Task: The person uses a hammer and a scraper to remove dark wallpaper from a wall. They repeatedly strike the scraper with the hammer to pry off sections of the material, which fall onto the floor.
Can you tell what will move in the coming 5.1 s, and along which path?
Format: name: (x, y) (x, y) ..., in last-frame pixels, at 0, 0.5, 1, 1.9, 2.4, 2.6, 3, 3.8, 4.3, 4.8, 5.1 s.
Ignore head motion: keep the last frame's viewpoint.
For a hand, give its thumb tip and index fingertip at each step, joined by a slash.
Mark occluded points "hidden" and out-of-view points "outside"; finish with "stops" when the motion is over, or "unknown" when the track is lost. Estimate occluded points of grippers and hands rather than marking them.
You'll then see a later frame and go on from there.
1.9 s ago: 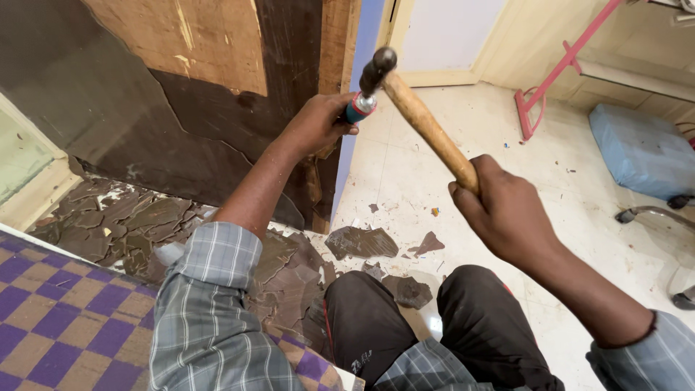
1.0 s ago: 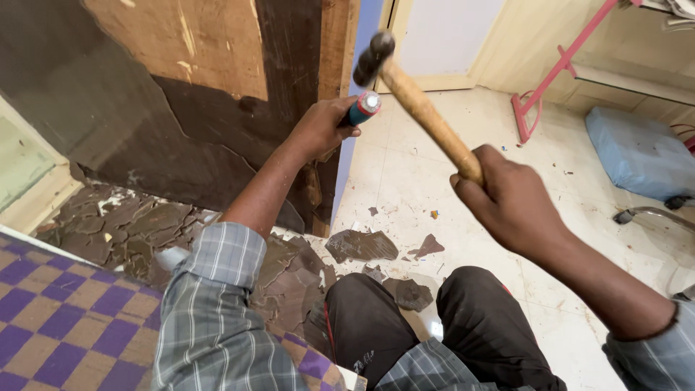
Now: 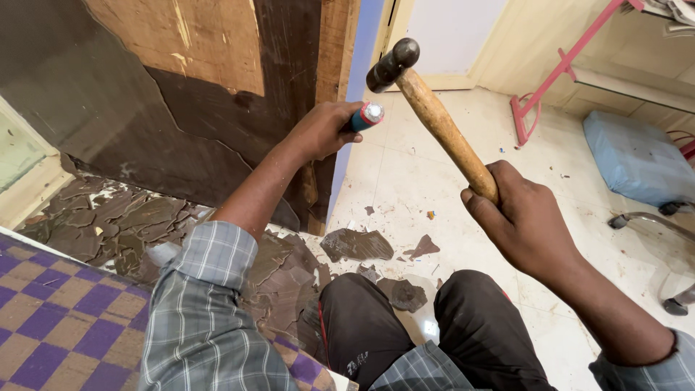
wooden-handled ball-peen hammer: (443, 128) (456, 125) (426, 134) (455, 123) (451, 129) (452, 140) (423, 164) (423, 154) (457, 136) (450, 144) (450, 144)
scraper with blue and red handle: (361, 118) (355, 119) (352, 118) (361, 121) (359, 126) (359, 126) (358, 133) (354, 128) (362, 127) (359, 122) (354, 122)
left hand: (362, 137)/(370, 106) (360, 138)/(367, 105) (357, 136)/(362, 110) (363, 139)/(370, 107) (359, 143)/(368, 113) (358, 145)/(368, 116) (359, 149)/(370, 121) (355, 148)/(363, 127) (361, 146)/(367, 123) (359, 141)/(367, 117) (354, 140)/(362, 117)
right hand: (467, 196)/(483, 189) (476, 200)/(496, 193) (458, 201)/(474, 189) (468, 199)/(483, 201) (466, 202)/(482, 197) (468, 212)/(484, 198) (447, 216)/(463, 208) (436, 206)/(450, 203) (462, 205)/(473, 209) stops

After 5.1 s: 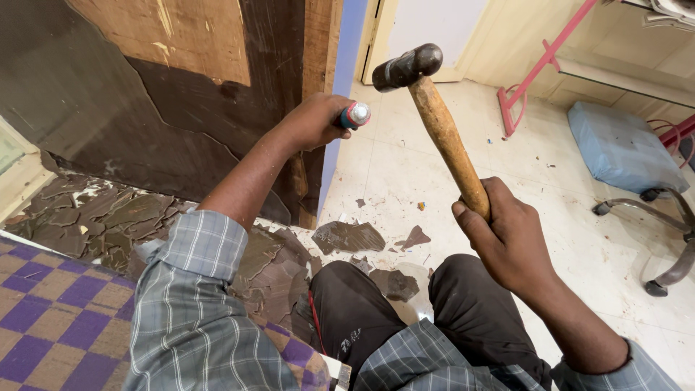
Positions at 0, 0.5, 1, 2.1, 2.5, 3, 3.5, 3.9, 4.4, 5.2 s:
wooden-handled ball-peen hammer: (445, 139) (422, 156) (409, 153) (415, 149) (401, 156) (402, 160) (439, 131) (436, 138) (433, 141) (417, 146)
scraper with blue and red handle: (349, 117) (352, 119) (350, 120) (346, 120) (343, 123) (336, 139) (348, 109) (350, 117) (350, 119) (356, 116)
left hand: (349, 136)/(357, 113) (351, 138)/(360, 116) (353, 135)/(356, 119) (350, 137)/(354, 121) (350, 136)/(353, 122) (340, 148)/(347, 141) (353, 129)/(358, 108) (350, 136)/(358, 111) (349, 138)/(359, 113) (357, 134)/(359, 116)
right hand: (458, 206)/(469, 203) (441, 208)/(456, 201) (436, 203)/(451, 196) (441, 204)/(459, 197) (431, 204)/(446, 197) (432, 207)/(448, 202) (461, 198)/(478, 188) (459, 201)/(476, 189) (458, 206)/(474, 192) (441, 201)/(457, 197)

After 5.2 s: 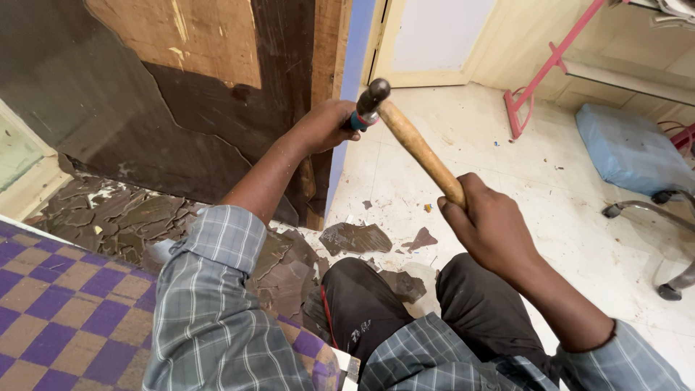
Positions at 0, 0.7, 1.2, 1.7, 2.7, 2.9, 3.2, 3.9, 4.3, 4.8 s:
wooden-handled ball-peen hammer: (417, 148) (419, 132) (459, 109) (448, 127) (398, 143) (392, 144) (399, 137) (396, 119) (405, 110) (426, 79)
scraper with blue and red handle: (357, 121) (359, 109) (366, 107) (349, 114) (335, 116) (338, 117) (338, 113) (341, 106) (343, 102) (345, 98)
left hand: (359, 138)/(360, 120) (357, 132)/(361, 121) (363, 131)/(367, 110) (348, 133)/(353, 115) (343, 127)/(344, 118) (344, 130)/(346, 119) (344, 133)/(343, 117) (345, 127)/(343, 115) (349, 123)/(346, 109) (348, 121)/(346, 108)
right hand: (442, 201)/(457, 197) (439, 183)/(455, 182) (469, 179)/(485, 179) (463, 191)/(479, 187) (425, 195)/(441, 186) (424, 192)/(441, 182) (426, 194)/(442, 181) (427, 180)/(450, 177) (433, 174)/(453, 171) (445, 158)/(462, 162)

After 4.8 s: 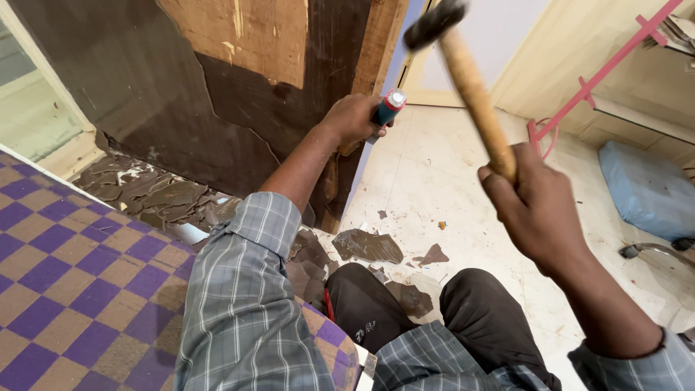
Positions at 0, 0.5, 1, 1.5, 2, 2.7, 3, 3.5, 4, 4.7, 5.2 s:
wooden-handled ball-peen hammer: (476, 98) (488, 88) (474, 125) (485, 134) (477, 138) (461, 136) (465, 122) (486, 102) (497, 108) (490, 135) (444, 159)
scraper with blue and red handle: (387, 110) (384, 111) (381, 128) (392, 127) (388, 128) (387, 126) (385, 123) (392, 121) (383, 127) (391, 132) (391, 136)
left hand: (387, 132)/(386, 119) (384, 133)/(384, 120) (373, 150)/(378, 136) (386, 146)/(399, 124) (383, 146)/(391, 128) (387, 144)/(388, 129) (385, 142)/(389, 125) (387, 142)/(390, 124) (378, 147)/(382, 131) (384, 149)/(392, 132) (387, 151)/(393, 134)
right hand: (486, 175)/(502, 181) (480, 172)/(497, 174) (483, 195)/(496, 201) (491, 200)/(503, 206) (485, 204)/(500, 201) (461, 198)/(479, 197) (478, 192)/(495, 198) (488, 184)/(501, 187) (495, 188)/(508, 190) (490, 203)/(503, 207) (458, 211)/(477, 212)

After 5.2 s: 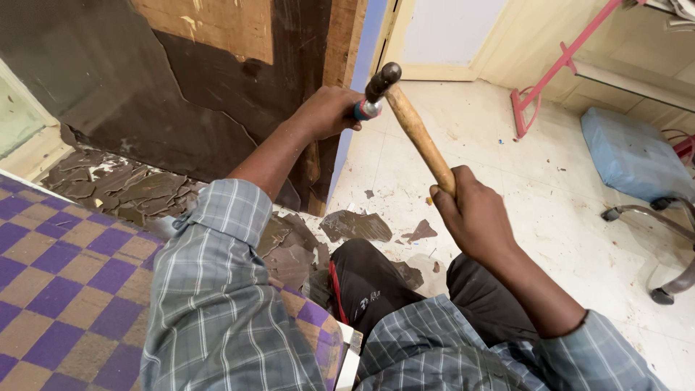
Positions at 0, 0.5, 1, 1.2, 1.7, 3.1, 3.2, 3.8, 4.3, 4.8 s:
wooden-handled ball-peen hammer: (417, 133) (423, 128) (419, 116) (448, 69) (455, 62) (447, 109) (444, 112) (436, 121) (433, 127) (447, 102)
scraper with blue and red handle: (363, 111) (361, 103) (358, 96) (357, 92) (355, 89) (349, 96) (345, 92) (355, 104) (357, 109) (356, 101)
left hand: (360, 127)/(365, 108) (359, 121)/(365, 100) (358, 115)/(358, 99) (358, 113)/(358, 98) (352, 108)/(357, 95) (351, 116)/(354, 100) (350, 113)/(350, 98) (356, 119)/(363, 100) (354, 125)/(363, 105) (352, 119)/(355, 107)
right hand: (435, 187)/(454, 186) (436, 180)/(457, 182) (434, 170)/(454, 173) (455, 154)/(471, 157) (451, 145)/(469, 149) (453, 178)/(467, 187) (451, 181)/(464, 188) (444, 183)/(455, 187) (439, 189)/(455, 181) (438, 172)/(454, 171)

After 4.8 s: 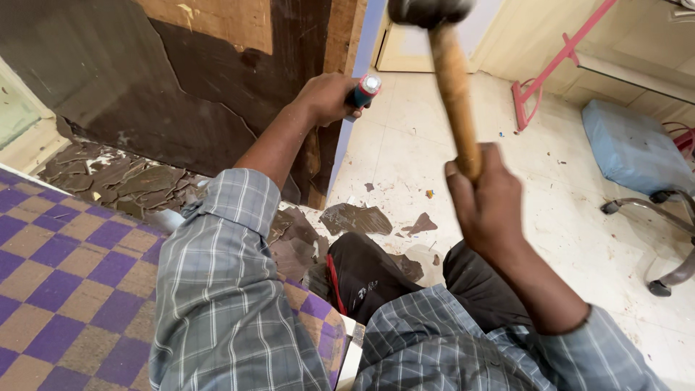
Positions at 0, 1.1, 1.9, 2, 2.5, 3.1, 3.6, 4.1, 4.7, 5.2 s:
wooden-handled ball-peen hammer: (456, 96) (448, 119) (445, 113) (475, 93) (450, 95) (420, 99) (418, 88) (419, 193) (348, 276) (360, 271)
scraper with blue and red handle: (362, 95) (367, 109) (360, 106) (361, 104) (361, 103) (355, 88) (357, 96) (321, 131) (345, 113) (315, 106)
left hand: (358, 112)/(361, 100) (358, 127)/(370, 108) (358, 122)/(366, 107) (356, 119)/(364, 107) (357, 120)/(362, 104) (350, 110)/(355, 99) (354, 115)/(355, 100) (305, 151)/(312, 138) (338, 131)/(346, 109) (324, 122)/(320, 106)
right hand: (445, 167)/(461, 166) (455, 184)/(469, 185) (452, 181)/(466, 182) (464, 178)/(475, 177) (449, 172)/(463, 168) (428, 157)/(441, 168) (423, 153)/(439, 159) (419, 226)/(424, 234) (359, 308)/(368, 306) (358, 297)/(365, 302)

